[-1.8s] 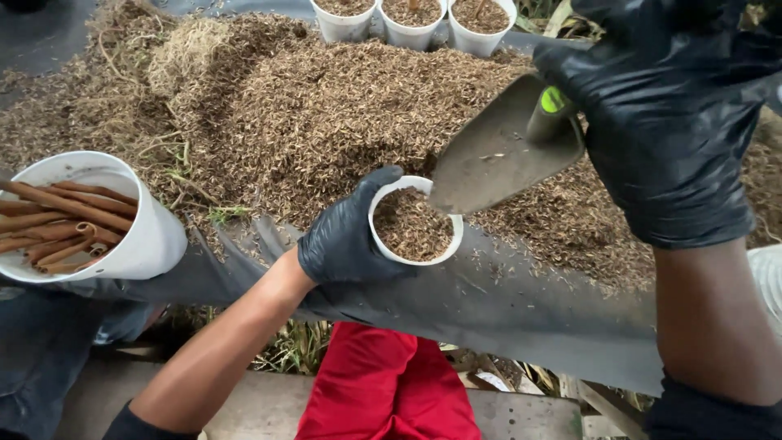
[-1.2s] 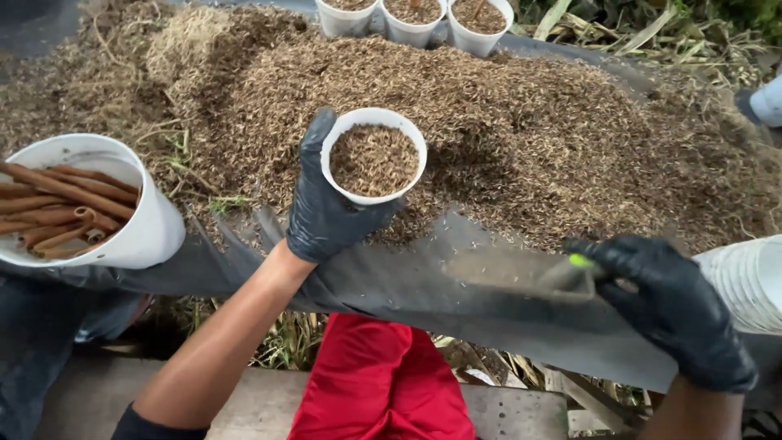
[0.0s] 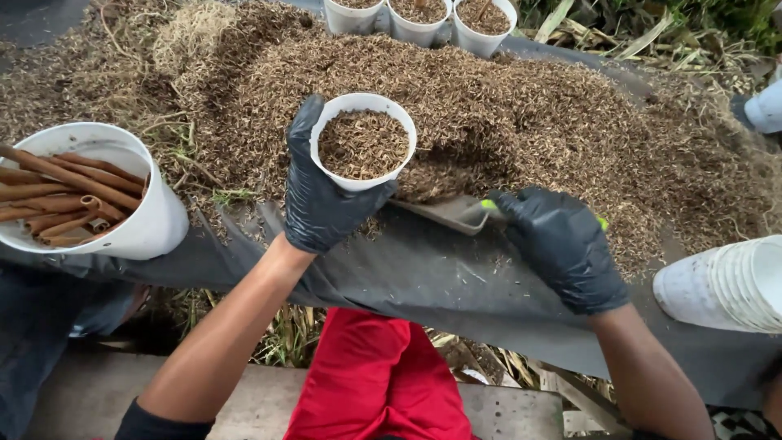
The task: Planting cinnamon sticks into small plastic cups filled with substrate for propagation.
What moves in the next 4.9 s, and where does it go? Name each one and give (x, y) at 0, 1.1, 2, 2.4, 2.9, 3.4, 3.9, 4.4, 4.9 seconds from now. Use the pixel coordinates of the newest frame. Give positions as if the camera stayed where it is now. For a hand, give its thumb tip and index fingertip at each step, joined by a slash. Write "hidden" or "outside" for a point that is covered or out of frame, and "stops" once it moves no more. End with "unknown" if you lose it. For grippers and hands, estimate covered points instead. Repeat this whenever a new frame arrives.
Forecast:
small white plastic cup of substrate: (363, 142) (376, 156) (410, 183) (410, 181) (415, 187) stops
metal trowel with green and gray handle: (455, 210) (525, 179) (489, 127) (486, 151) (494, 151) stops
left hand: (394, 177)/(316, 103) (396, 206)/(336, 113) (417, 222)/(388, 134) (415, 221)/(385, 140) (419, 233)/(395, 143) (418, 230)/(395, 142) (418, 230)/(393, 140) (421, 230)/(402, 143) (420, 232)/(395, 140)
right hand: (496, 216)/(486, 187) (587, 169)/(581, 164) (541, 79)/(530, 72) (529, 100)/(524, 94) (535, 95)/(547, 90) (532, 94)/(572, 98) (527, 97)/(565, 104) (529, 89)/(576, 104) (533, 85)/(579, 107)

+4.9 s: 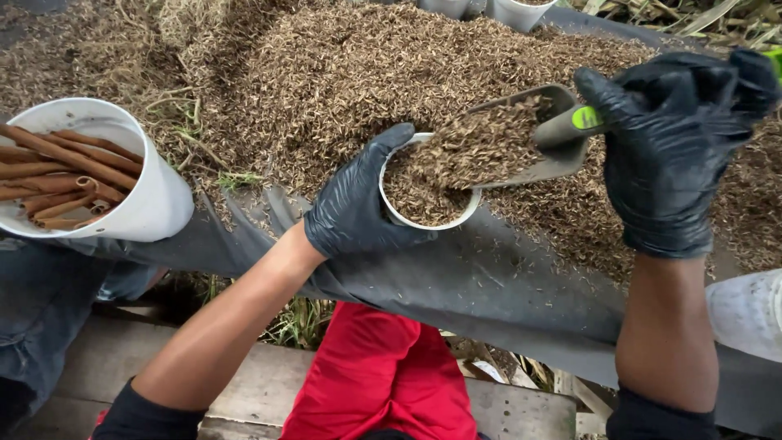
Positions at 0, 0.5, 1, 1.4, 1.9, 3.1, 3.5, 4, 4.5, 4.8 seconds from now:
metal trowel with green and gray handle: (523, 139) (533, 139) (542, 131) (544, 131) (551, 137) (550, 120) (548, 126) (573, 123) (545, 190) (538, 201)
right hand: (578, 67)/(633, 97) (588, 64)/(638, 94) (614, 66)/(649, 79) (616, 60)/(650, 78) (612, 60)/(663, 54) (618, 29)/(674, 17) (646, 69)/(617, 49) (603, 198)/(630, 155) (627, 204)/(619, 158) (614, 184)/(608, 177)

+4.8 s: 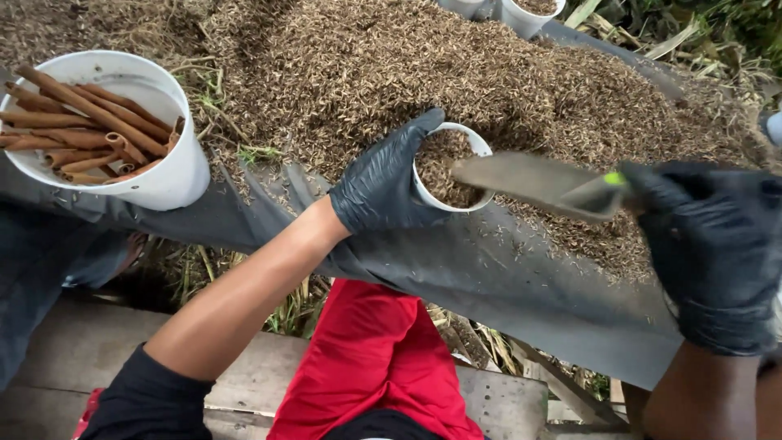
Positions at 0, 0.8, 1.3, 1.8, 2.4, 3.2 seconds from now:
metal trowel with green and gray handle: (552, 186) (523, 180) (528, 172) (581, 186) (563, 163) (521, 177)
right hand: (622, 171)/(616, 165) (596, 178)/(620, 169) (607, 153)/(630, 167) (678, 180)/(682, 171) (667, 159)/(656, 139) (596, 202)/(642, 183)

